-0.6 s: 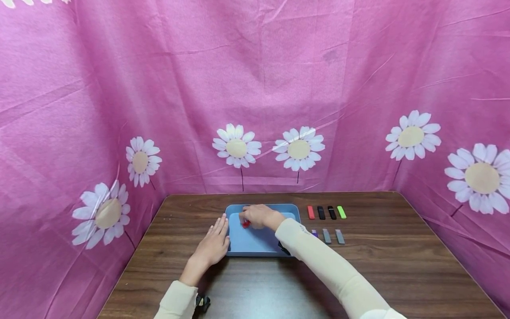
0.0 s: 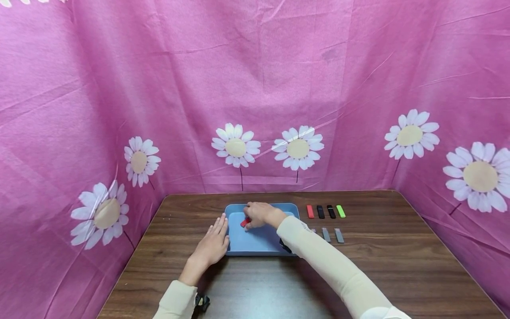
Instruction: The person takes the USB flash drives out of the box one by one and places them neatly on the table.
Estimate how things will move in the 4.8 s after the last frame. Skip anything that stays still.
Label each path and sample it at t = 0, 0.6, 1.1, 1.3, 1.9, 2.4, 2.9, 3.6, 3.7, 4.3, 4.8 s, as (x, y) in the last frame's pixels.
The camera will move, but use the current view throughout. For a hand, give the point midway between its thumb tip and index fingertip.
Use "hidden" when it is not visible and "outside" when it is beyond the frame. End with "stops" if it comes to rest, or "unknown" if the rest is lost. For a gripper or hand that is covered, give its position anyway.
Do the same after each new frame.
red USB flash drive: (245, 222) (245, 222) (245, 220) (245, 219) (250, 216) (256, 214) (266, 209) (284, 208) (287, 207) (306, 208) (321, 211)
right hand: (251, 226) (246, 222) (248, 224) (248, 224) (254, 222) (260, 219) (270, 214) (288, 211) (291, 212) (309, 210) (327, 213)

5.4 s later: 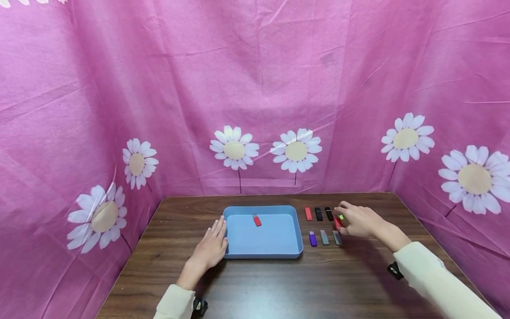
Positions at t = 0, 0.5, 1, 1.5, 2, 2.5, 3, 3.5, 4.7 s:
red USB flash drive: (337, 222) (345, 229) (348, 235) stops
right hand: (343, 225) (351, 233) (353, 240) (354, 241) (355, 241) (354, 234) (335, 220) (309, 213) (264, 217)

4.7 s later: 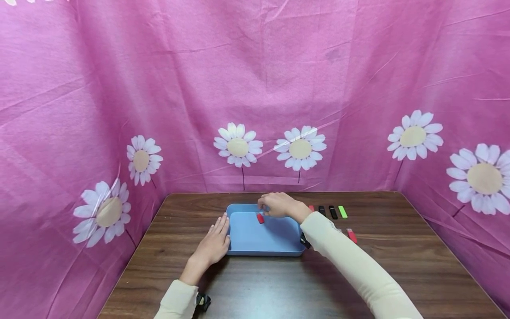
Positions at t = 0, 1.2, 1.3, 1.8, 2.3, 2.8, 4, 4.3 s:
red USB flash drive: (261, 218) (259, 217) (259, 218) (259, 219) (260, 219) (264, 217) (290, 213) (304, 213)
right hand: (267, 214) (262, 224) (262, 225) (262, 225) (263, 226) (266, 223) (295, 218) (306, 218)

